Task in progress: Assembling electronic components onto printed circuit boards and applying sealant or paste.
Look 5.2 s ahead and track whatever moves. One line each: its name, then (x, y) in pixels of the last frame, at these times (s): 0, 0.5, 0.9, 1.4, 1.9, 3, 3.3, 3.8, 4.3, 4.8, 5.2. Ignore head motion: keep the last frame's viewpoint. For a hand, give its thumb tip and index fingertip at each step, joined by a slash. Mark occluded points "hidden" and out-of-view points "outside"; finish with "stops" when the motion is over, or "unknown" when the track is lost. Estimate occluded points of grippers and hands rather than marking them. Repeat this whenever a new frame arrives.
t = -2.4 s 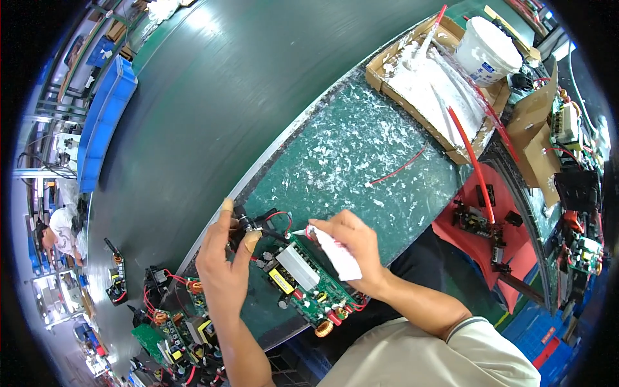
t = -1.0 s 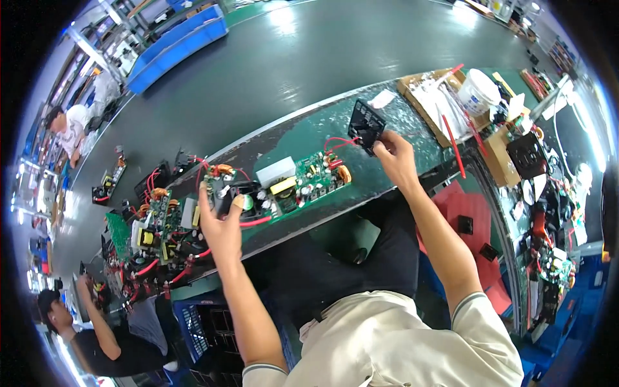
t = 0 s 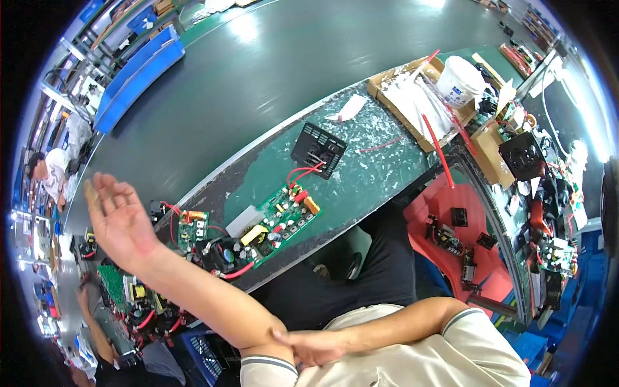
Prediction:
green circuit board with fan: (263, 232) (263, 232) (263, 232) (263, 232) (263, 232) (252, 222) stops
thin red and black wire: (379, 147) (376, 147) (328, 220) (328, 238) (327, 221) (302, 182) (269, 197) (266, 201) (261, 209) (260, 211) (241, 195)
left hand: (94, 196)/(96, 179) (329, 268)/(326, 249) (313, 235)/(307, 221) (305, 256)/(295, 241) (295, 253)/(290, 238) (210, 248)/(191, 238) (292, 249)/(269, 225) (288, 251)/(266, 222) (287, 249)/(266, 221) (284, 245)/(266, 224) (212, 205)/(192, 182)
right hand: (273, 328)/(262, 347) (387, 149)/(378, 139) (358, 224)/(339, 212) (321, 253)/(315, 246) (308, 247)/(303, 241) (295, 204)/(290, 199) (275, 210)/(273, 205) (278, 216)/(272, 209) (281, 218)/(271, 210) (280, 218)/(271, 212) (268, 274)/(250, 224)

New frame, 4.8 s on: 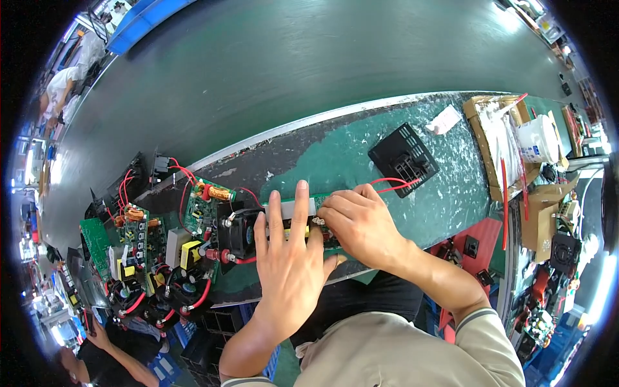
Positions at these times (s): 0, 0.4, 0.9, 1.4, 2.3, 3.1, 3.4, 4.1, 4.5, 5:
black vented socket panel: (403, 159) (403, 159) (403, 159) (403, 159) (403, 159) (403, 159) (403, 159) (381, 162) (416, 162) (408, 169)
thin red and black wire: (319, 219) (323, 215) (311, 193) (307, 188) (325, 207) (353, 226) (355, 231) (343, 202) (357, 202) (361, 207)
left hand: (330, 259)/(316, 230) (277, 226)/(241, 171) (314, 177)/(312, 143) (307, 168)/(308, 149) (311, 210)/(305, 205) (349, 229)/(358, 219) (351, 230)/(362, 220) (340, 206)/(344, 195) (351, 206)/(357, 196) (364, 215)/(372, 205)
right hand: (332, 225)/(324, 215) (321, 310)/(317, 250) (287, 328)/(247, 346) (290, 328)/(264, 342) (339, 210)/(331, 208) (376, 222)/(369, 231) (372, 226)/(371, 232) (413, 167)/(408, 156) (425, 191)/(436, 189) (398, 203)/(397, 194)

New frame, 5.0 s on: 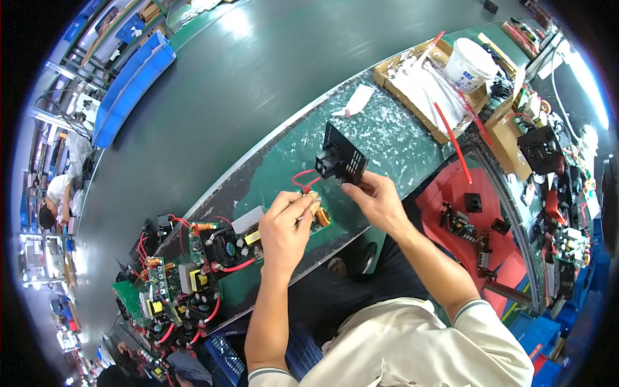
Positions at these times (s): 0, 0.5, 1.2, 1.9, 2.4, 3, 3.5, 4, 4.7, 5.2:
green circuit board with fan: (255, 232) (255, 232) (255, 232) (255, 232) (255, 232) (255, 232) (255, 232) (255, 232) (255, 232) (279, 224)
black vented socket panel: (341, 156) (312, 166) (307, 169) (306, 169) (313, 155) (313, 155) (307, 151) (301, 161) (299, 163) (315, 157)
thin red and black wire: (308, 201) (303, 204) (303, 205) (304, 204) (304, 198) (313, 211) (298, 189) (301, 192) (303, 194) (283, 197)
left hand: (309, 207)/(312, 196) (304, 204)/(305, 190) (306, 206)/(306, 195) (305, 204)/(305, 193) (299, 208)/(298, 195) (306, 216)/(307, 206) (294, 193)/(293, 184) (296, 196)/(294, 185) (300, 198)/(298, 188) (298, 245)/(269, 213)
right hand: (343, 187)/(342, 180) (323, 197)/(317, 188) (326, 198)/(319, 175) (325, 197)/(319, 176) (338, 188)/(350, 189) (322, 204)/(321, 210) (316, 183)/(316, 171) (321, 189)/(315, 168) (319, 192)/(316, 176) (325, 230)/(324, 192)

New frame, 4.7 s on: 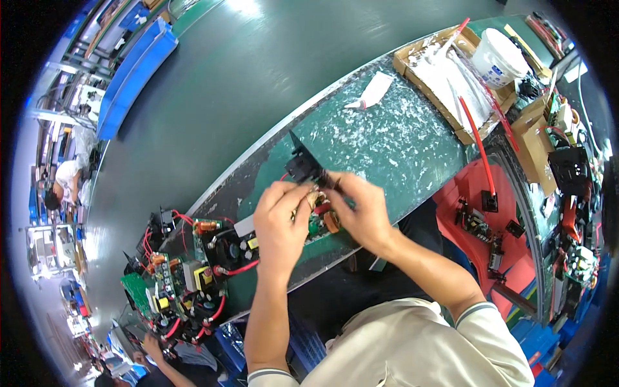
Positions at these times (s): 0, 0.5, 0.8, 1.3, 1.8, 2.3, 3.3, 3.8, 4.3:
green circuit board with fan: (253, 237) (285, 228) (287, 227) (288, 223) (274, 233) stops
black vented socket panel: (307, 162) (325, 155) stops
thin red and black wire: (311, 193) (290, 198) stops
long red paste brush: (478, 140) (478, 140) (478, 140) (478, 140) (497, 108) (498, 111) (492, 119) (402, 278) (380, 289)
left hand: (309, 199)/(306, 189) (305, 247)/(275, 213) (311, 236)/(271, 209) (314, 234)/(268, 205) (326, 291)/(327, 267) (352, 295)/(348, 277) (275, 261)/(266, 253) (312, 242)/(277, 225) unknown
right hand: (330, 192)/(327, 175) (335, 233)/(335, 192) (324, 235)/(324, 196) (329, 232)/(332, 197) (485, 105)/(491, 96) (475, 96)/(474, 95) (473, 105)/(473, 96) (381, 249)/(372, 238) (355, 260)/(350, 255)

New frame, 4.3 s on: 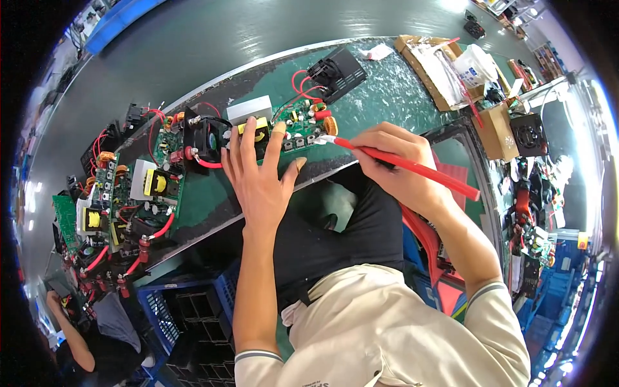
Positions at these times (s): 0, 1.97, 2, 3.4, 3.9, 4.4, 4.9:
green circuit board with fan: (269, 130) (269, 130) (269, 130) (224, 129) (155, 61) (142, 79) (142, 79)
black vented socket panel: (337, 74) (337, 74) (337, 74) (318, 86) (216, 20) (182, 34) (182, 34)
long red paste brush: (401, 163) (367, 124) (366, 120) (455, 108) (454, 111) stops
right hand: (362, 153)/(360, 144) (332, 138)/(318, 128) (327, 138)/(314, 130) (443, 105)/(448, 92) (446, 112)/(449, 99) (441, 119)/(446, 101) (449, 127)/(453, 103)

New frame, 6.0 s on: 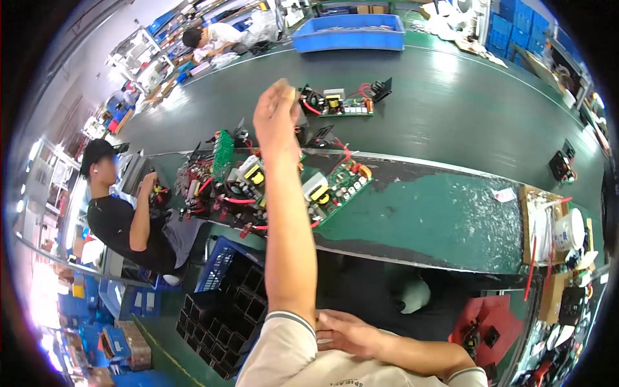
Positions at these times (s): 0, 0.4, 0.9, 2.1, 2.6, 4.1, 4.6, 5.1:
green circuit board with fan: (562, 167) (562, 167) (562, 167) (556, 165) (548, 164) (412, 223) (409, 231) (417, 221)
black vented socket panel: (569, 149) (569, 149) (569, 149) (552, 139) (548, 143) (470, 243) (465, 231) (472, 226)
left hand: (289, 88)/(282, 83) (238, 181)/(217, 160) (217, 186)/(205, 170) (548, 162)/(531, 132) (534, 156)/(526, 140) (368, 205)/(369, 179) (358, 221)/(349, 196) (361, 218)/(346, 199)
right hand: (324, 311)/(305, 315) (428, 267)/(426, 260) (482, 283)/(486, 243) (470, 253)/(478, 239) (469, 251)/(473, 239) (487, 241)/(492, 229) (488, 229)/(487, 221) (486, 222)/(491, 213)

